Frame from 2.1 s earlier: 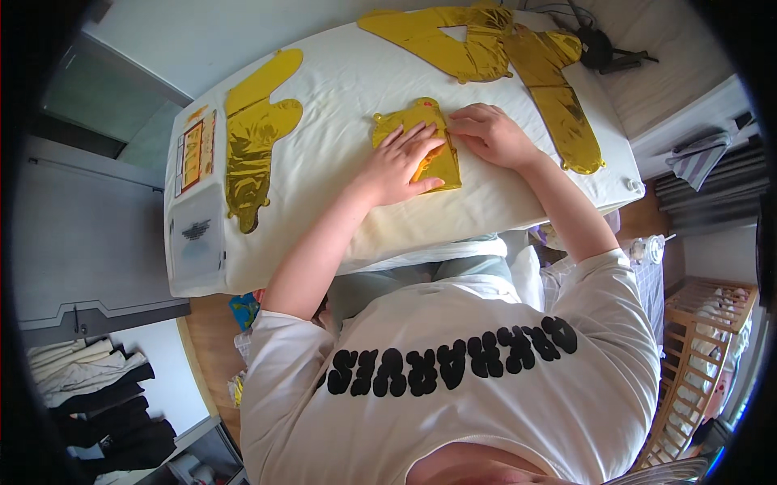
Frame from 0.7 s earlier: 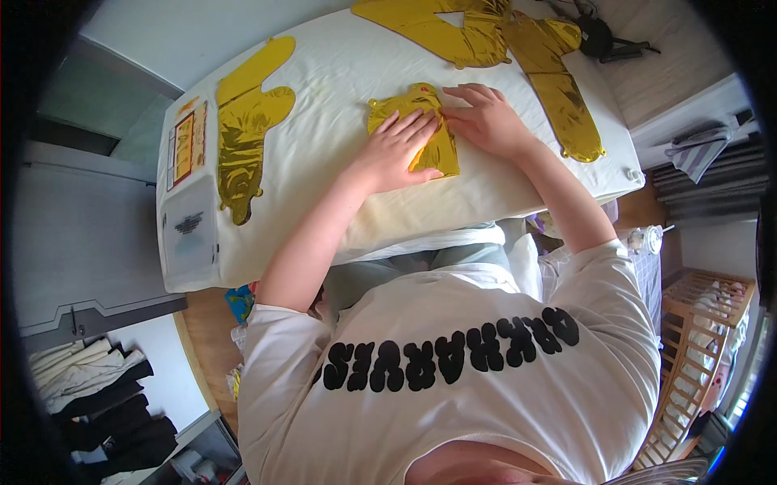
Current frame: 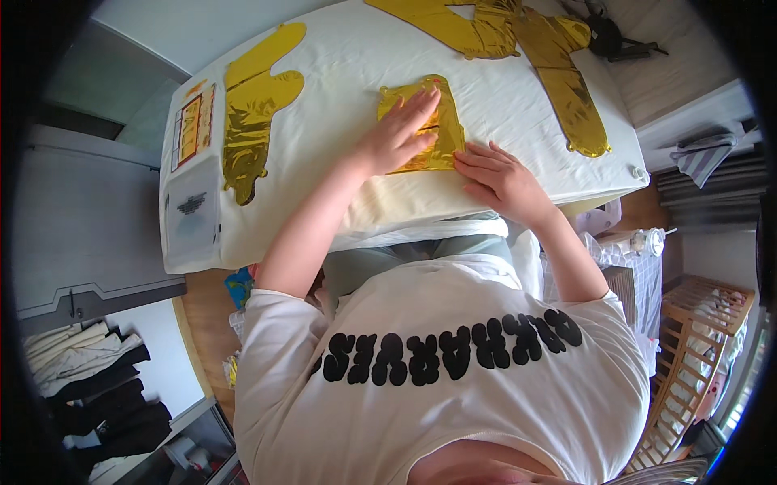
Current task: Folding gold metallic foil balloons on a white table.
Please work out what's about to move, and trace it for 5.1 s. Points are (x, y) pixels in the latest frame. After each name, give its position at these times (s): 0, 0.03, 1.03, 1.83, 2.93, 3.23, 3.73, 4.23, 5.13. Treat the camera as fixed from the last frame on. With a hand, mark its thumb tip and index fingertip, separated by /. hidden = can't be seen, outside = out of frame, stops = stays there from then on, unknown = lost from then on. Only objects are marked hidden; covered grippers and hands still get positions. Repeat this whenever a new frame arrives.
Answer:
folded gold foil balloon: (425, 127) (425, 127) (452, 188) (442, 172) stops
left hand: (436, 148)/(436, 97) (432, 143)/(433, 94) (411, 216)/(422, 191) (434, 156)/(439, 111) (438, 163)/(439, 115) (436, 162)/(441, 118) (437, 172)/(440, 117) (430, 151)/(439, 118) (434, 166)/(440, 116)
right hand: (471, 189)/(459, 163) (472, 192)/(461, 166) (486, 200)/(488, 157) (449, 119)/(456, 94) (451, 125)/(450, 97) (470, 149)/(455, 135) (469, 152)/(455, 141) (470, 157)/(449, 144) (472, 169)/(455, 154)

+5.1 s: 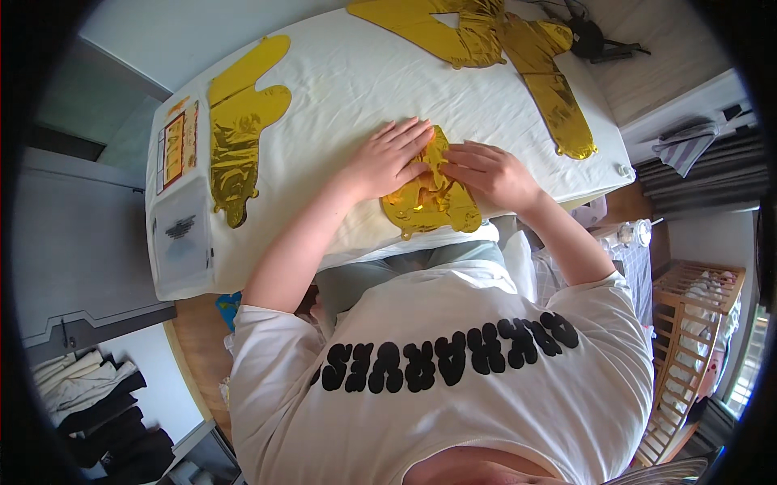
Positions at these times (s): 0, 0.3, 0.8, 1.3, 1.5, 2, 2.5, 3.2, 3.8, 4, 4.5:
folded gold foil balloon: (431, 188) (433, 187) (434, 188) (435, 187) (434, 188) (433, 188) (434, 188) (432, 189) (427, 183) (421, 178) (418, 171)
right hand: (465, 180)/(448, 165) (465, 180)/(449, 171) (464, 166)/(446, 146) (463, 157)/(447, 145) (460, 156)/(446, 146) (456, 158)/(445, 149) (463, 162)/(447, 153) (462, 173)/(447, 163) (454, 175)/(445, 164) (440, 168)/(441, 155) (440, 163)/(437, 139)

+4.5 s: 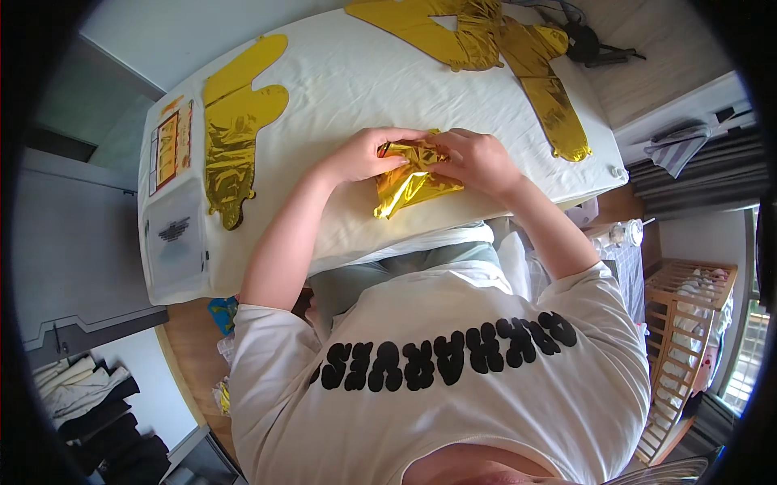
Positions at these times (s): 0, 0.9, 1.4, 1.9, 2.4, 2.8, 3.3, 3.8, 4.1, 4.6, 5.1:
folded gold foil balloon: (415, 173) (416, 175) (415, 174) (416, 175) (421, 182) (425, 193) (423, 196) (423, 196) (428, 195) (431, 188) (432, 187)
left hand: (403, 160)/(424, 137) (400, 163)/(419, 151) (410, 178)/(410, 158) (407, 180)/(415, 147) (417, 190)/(412, 155) (416, 181)/(420, 159) (415, 196)/(425, 156) (421, 188)/(436, 158) (420, 185)/(435, 150) stops
right hand: (437, 165)/(434, 142) (441, 149)/(434, 138) (434, 148)/(432, 136) (435, 145)/(434, 131) (435, 172)/(427, 155) (439, 183)/(431, 164) (444, 200)/(437, 183) (445, 206)/(440, 185) (458, 219)/(446, 202) (457, 218)/(449, 203) (449, 209)/(443, 196)

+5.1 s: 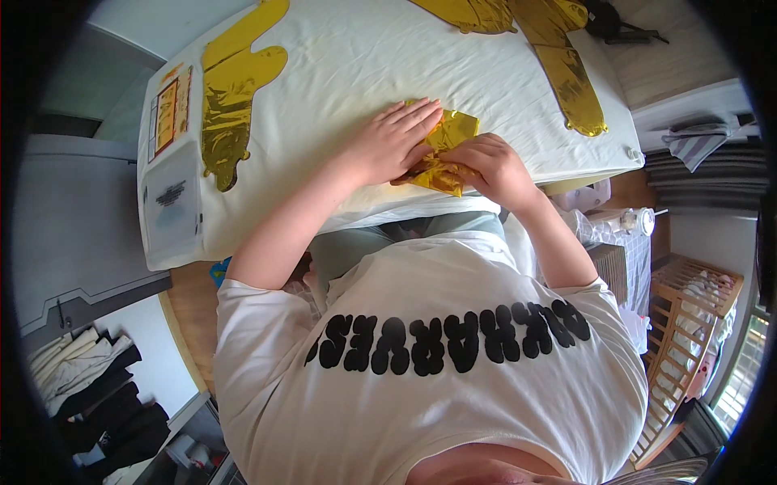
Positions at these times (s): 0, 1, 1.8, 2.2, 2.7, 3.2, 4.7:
left hand: (426, 149)/(439, 109) (393, 155)/(399, 143) (400, 184)/(402, 170) (412, 167)/(408, 157) (407, 181)/(401, 169) (419, 214)/(405, 171) (439, 225)/(416, 170)
right hand: (455, 173)/(448, 159) (442, 150)/(440, 123) (464, 180)/(453, 164) (467, 179)/(454, 164) (465, 179)/(454, 165) (459, 176)/(451, 161) (437, 151)/(444, 128)

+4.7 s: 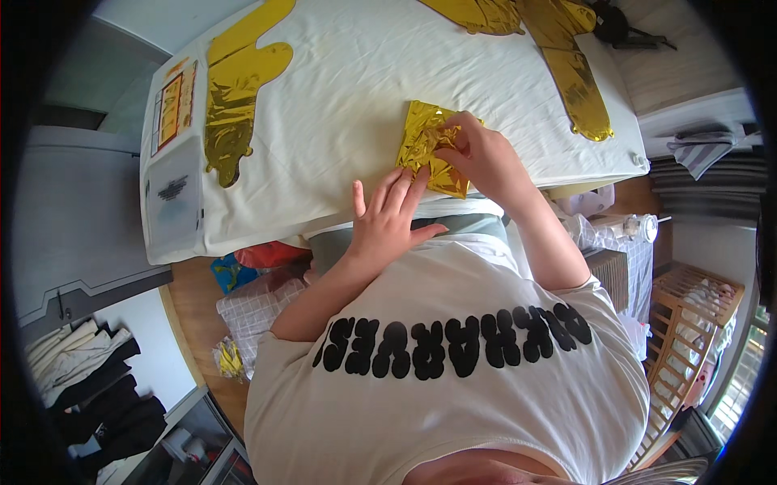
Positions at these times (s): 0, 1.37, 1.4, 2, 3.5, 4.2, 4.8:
folded gold foil balloon: (436, 148) (442, 161) (442, 162) (437, 163) (424, 142) (431, 143) (417, 145)
left hand: (443, 227)/(421, 170) (417, 200)/(431, 184) (416, 200)/(431, 185) (401, 141)/(416, 96) (435, 180)/(444, 113) (431, 187)/(442, 120) (415, 177)/(398, 126)
right hand: (442, 152)/(450, 129) (468, 204)/(455, 180) (467, 202)/(454, 181) (453, 157)/(462, 113) (471, 182)/(466, 164) (448, 143)/(442, 111) (433, 160)/(439, 117)

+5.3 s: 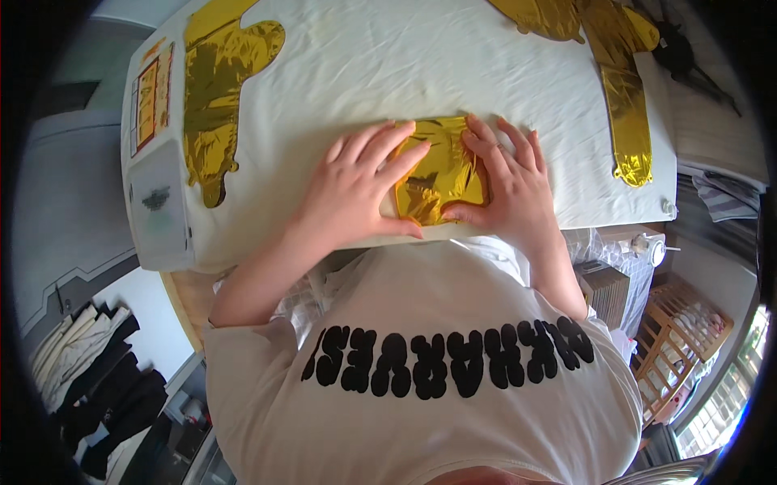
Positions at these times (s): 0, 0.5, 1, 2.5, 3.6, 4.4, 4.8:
folded gold foil balloon: (437, 170) (430, 208) (439, 228) (398, 158) (397, 163) (398, 142) (400, 149)
left hand: (419, 230)/(423, 141) (415, 225)/(435, 191) (415, 226)/(421, 219) (398, 140)/(397, 132) (387, 163)/(394, 132) (364, 120)/(364, 118) (373, 128)/(373, 113)
right hand: (446, 212)/(471, 135) (451, 240)/(443, 163) (467, 292)/(452, 205) (420, 197)/(403, 187) (412, 175)/(390, 159) (420, 114)/(432, 95) (423, 117)/(424, 111)

